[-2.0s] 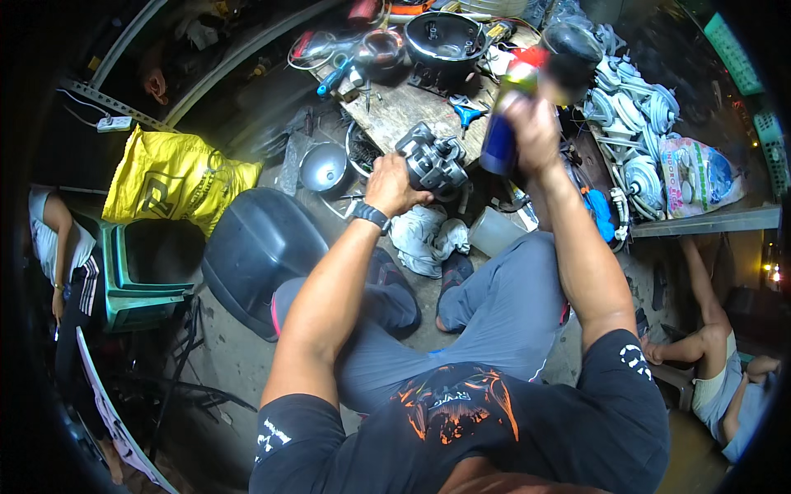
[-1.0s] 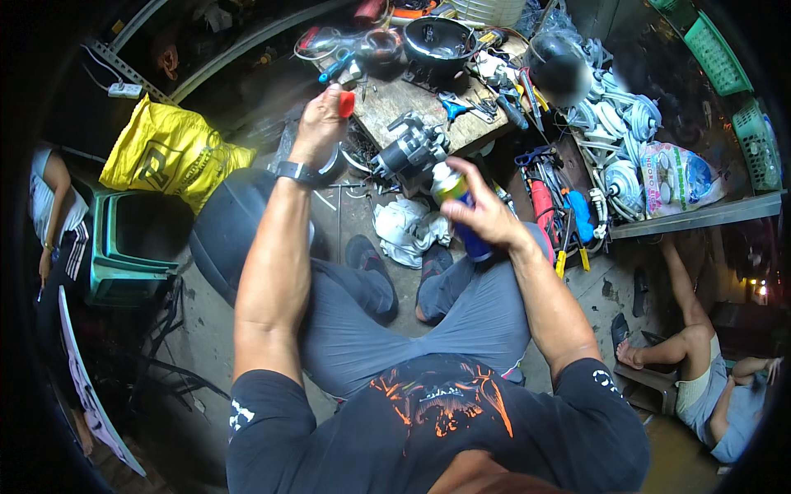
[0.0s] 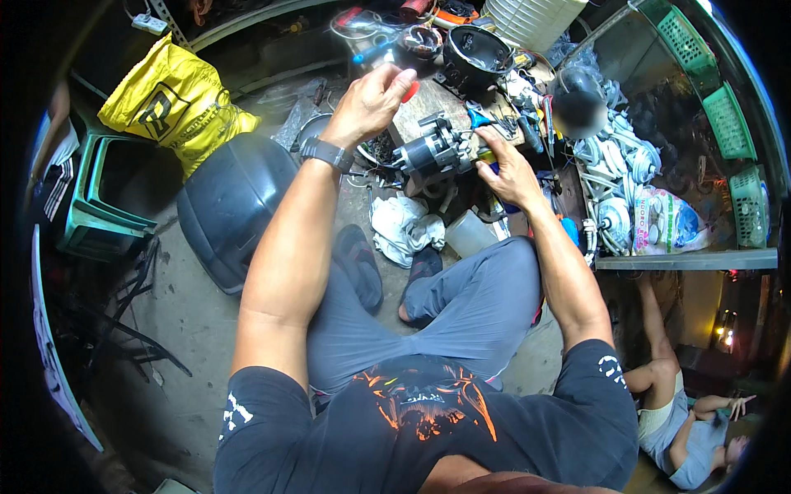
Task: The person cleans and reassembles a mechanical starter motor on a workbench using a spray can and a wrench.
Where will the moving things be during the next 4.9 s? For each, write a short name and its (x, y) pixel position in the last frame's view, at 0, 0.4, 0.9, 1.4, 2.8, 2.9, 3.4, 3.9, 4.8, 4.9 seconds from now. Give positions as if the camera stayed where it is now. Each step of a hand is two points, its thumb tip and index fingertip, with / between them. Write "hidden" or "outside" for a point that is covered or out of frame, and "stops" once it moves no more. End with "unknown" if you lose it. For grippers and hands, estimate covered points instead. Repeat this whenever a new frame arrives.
blue and yellow spray can: (497, 177) (490, 177) (491, 177) (494, 179) (491, 179) (491, 179) (486, 176) (437, 197) (415, 64) (411, 58)
red spray can cap: (409, 90) (414, 96) (423, 100) (420, 98) (431, 109) (432, 113) (436, 129) (440, 173) (432, 49) (426, 44)
left hand: (411, 74)/(399, 86) (419, 79)/(405, 87) (431, 83)/(419, 88) (433, 83)/(421, 87) (444, 100)/(431, 93) unknown
right hand: (480, 162)/(479, 128) (471, 166)/(466, 136) (473, 165)/(466, 134) (475, 164)/(470, 133) (473, 163)/(472, 133) (473, 162)/(472, 132) (464, 167)/(475, 122) (419, 210)/(441, 153) (530, 189)/(542, 178) (509, 219)/(518, 210)

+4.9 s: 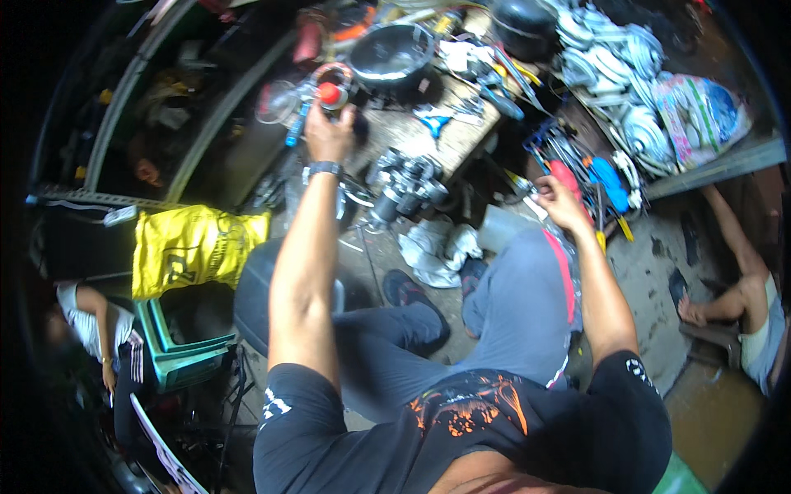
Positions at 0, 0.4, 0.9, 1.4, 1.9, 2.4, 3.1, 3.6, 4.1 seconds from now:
claw hammer: hidden hidden hidden (533, 170) (477, 154) (453, 147) (428, 147) (412, 135) (420, 154)
left hand: (351, 107)/(322, 96) (339, 192)/(335, 177) (417, 212)/(393, 183) (408, 199)/(390, 178) (405, 203)/(385, 179) (403, 198)/(388, 174) stops
right hand: (532, 198)/(540, 182) (512, 202)/(518, 185) (511, 163)/(506, 176) (539, 191)/(538, 156) (481, 175)/(486, 175) (466, 176)/(463, 144) (444, 176)/(425, 146) (439, 163)/(419, 136) (444, 166)/(426, 142)

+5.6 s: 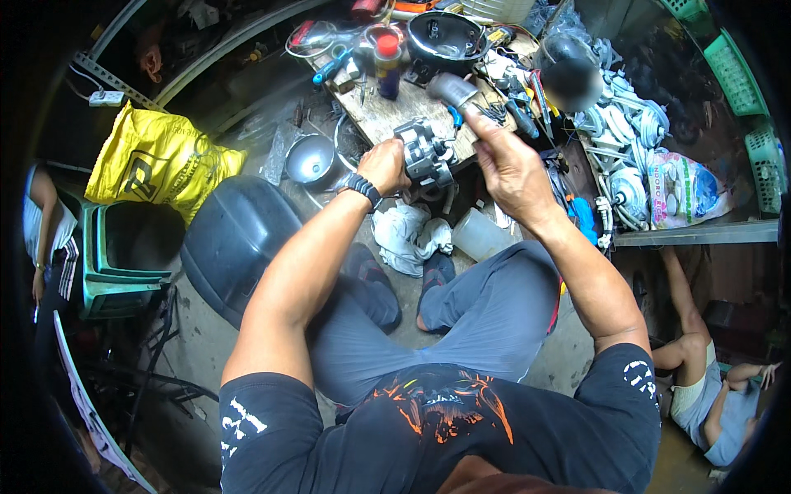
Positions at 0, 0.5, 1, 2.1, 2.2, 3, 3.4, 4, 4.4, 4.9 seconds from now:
claw hammer: (467, 109) (449, 108) (450, 128) (463, 106) (461, 131) (467, 108) (454, 145) (461, 137) (454, 137) (462, 120)
right hand: (471, 152)/(462, 125) (472, 147)/(460, 117) (470, 151)/(458, 125) (474, 145)/(467, 112) (478, 157)/(466, 132) (477, 157)/(465, 123) (479, 166)/(464, 139) (477, 165)/(465, 133) (476, 162)/(461, 135) (480, 168)/(467, 142)

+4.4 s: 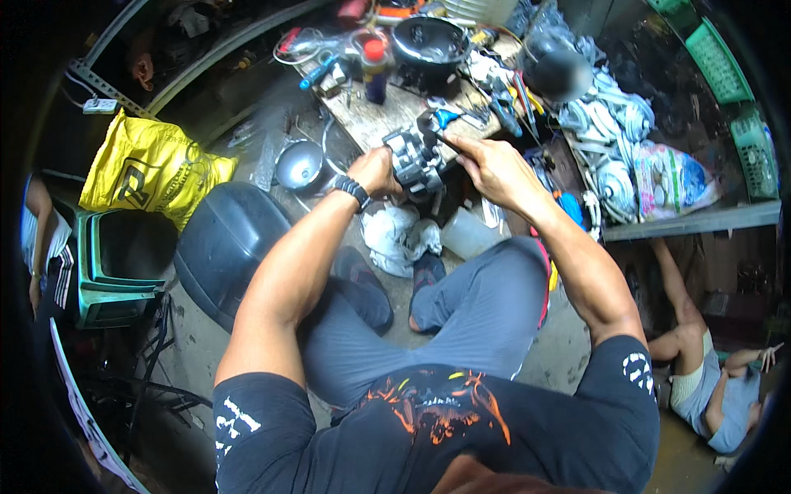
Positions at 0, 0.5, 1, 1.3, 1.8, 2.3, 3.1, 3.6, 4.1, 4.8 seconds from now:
claw hammer: (441, 135) (449, 118) (440, 114) (438, 113) (444, 139) (451, 106) (441, 124) (448, 142) (454, 109) (449, 144)
left hand: (397, 188)/(391, 161) (400, 190)/(394, 165) (396, 191)/(390, 170) (398, 188)/(394, 163) (396, 188)/(392, 163) (399, 191)/(387, 175) stops
right hand: (463, 159)/(449, 133) (467, 164)/(454, 139) (462, 152)/(448, 120) (465, 145)/(450, 114) (464, 162)/(449, 132) (463, 155)/(452, 121) (464, 158)/(453, 128) (464, 167)/(451, 137) (468, 155)/(456, 121) (474, 166)/(459, 138)

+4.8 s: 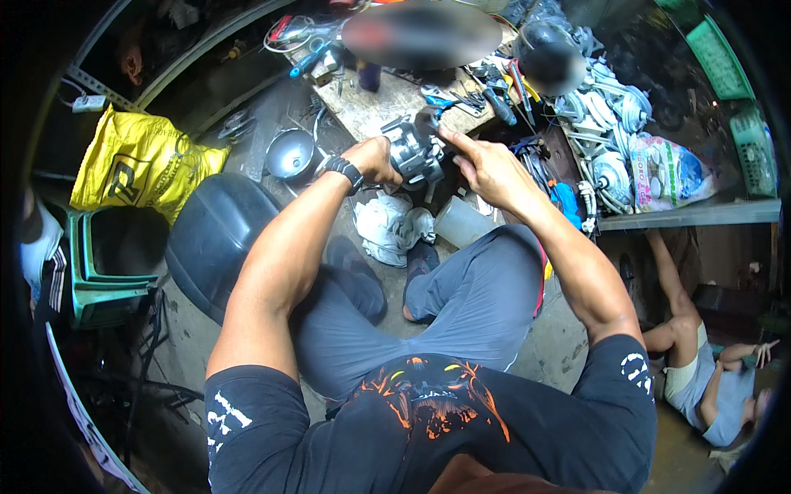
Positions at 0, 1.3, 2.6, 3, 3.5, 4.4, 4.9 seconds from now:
metal starter motor: (409, 152) (402, 153) (395, 156) (400, 136) (386, 153) (390, 154) (392, 153)
claw hammer: (439, 132) (431, 114) (482, 123) (485, 123) (455, 134) (425, 98) (422, 122)
left hand: (395, 181)/(380, 164) (391, 180)/(379, 167) (363, 150)/(399, 184) (372, 139)/(406, 167) (386, 182)/(365, 158) (382, 183)/(362, 165) (379, 184)/(363, 164)
right hand: (464, 154)/(448, 126) (458, 145)/(444, 112) (473, 141)/(483, 125) (476, 142)/(484, 128) (457, 160)/(466, 135) (447, 146)/(433, 109) (443, 148)/(428, 121)

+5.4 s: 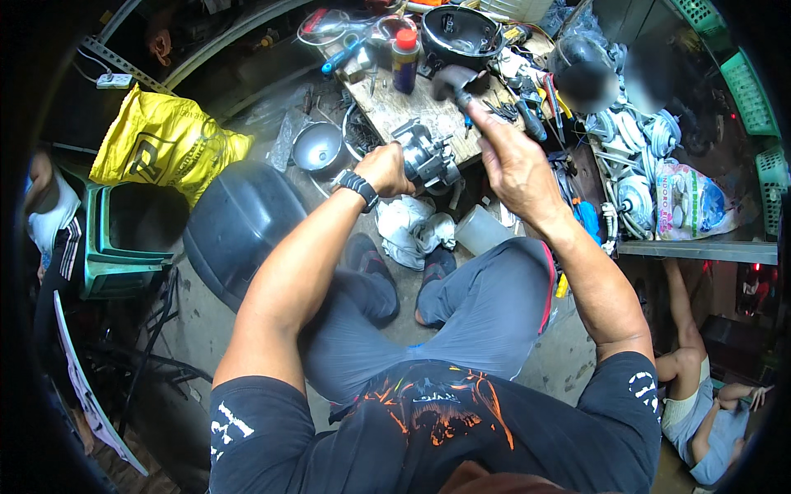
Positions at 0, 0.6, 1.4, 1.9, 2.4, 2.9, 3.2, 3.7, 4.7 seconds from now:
metal starter motor: (424, 157) (424, 157) (423, 162) (414, 165) (413, 161) (415, 167) (423, 174) (431, 172) (427, 169)
claw hammer: (465, 100) (465, 115) (511, 147) hidden hidden hidden hidden hidden hidden
left hand: (411, 190)/(392, 169) (408, 191)/(394, 175) (405, 193)/(404, 180) (399, 200)/(408, 164) (418, 200)/(400, 178) (423, 205)/(427, 190) (446, 212)/(429, 192) (442, 212)/(444, 202) (443, 203)/(428, 189)
right hand: (481, 151)/(469, 118) (481, 161)/(465, 130) (515, 171)/(516, 137) (512, 234)/(518, 215) (409, 172)/(454, 169) (417, 172)/(460, 150) (427, 185)/(465, 152) (434, 174)/(461, 153) (430, 173)/(463, 157)

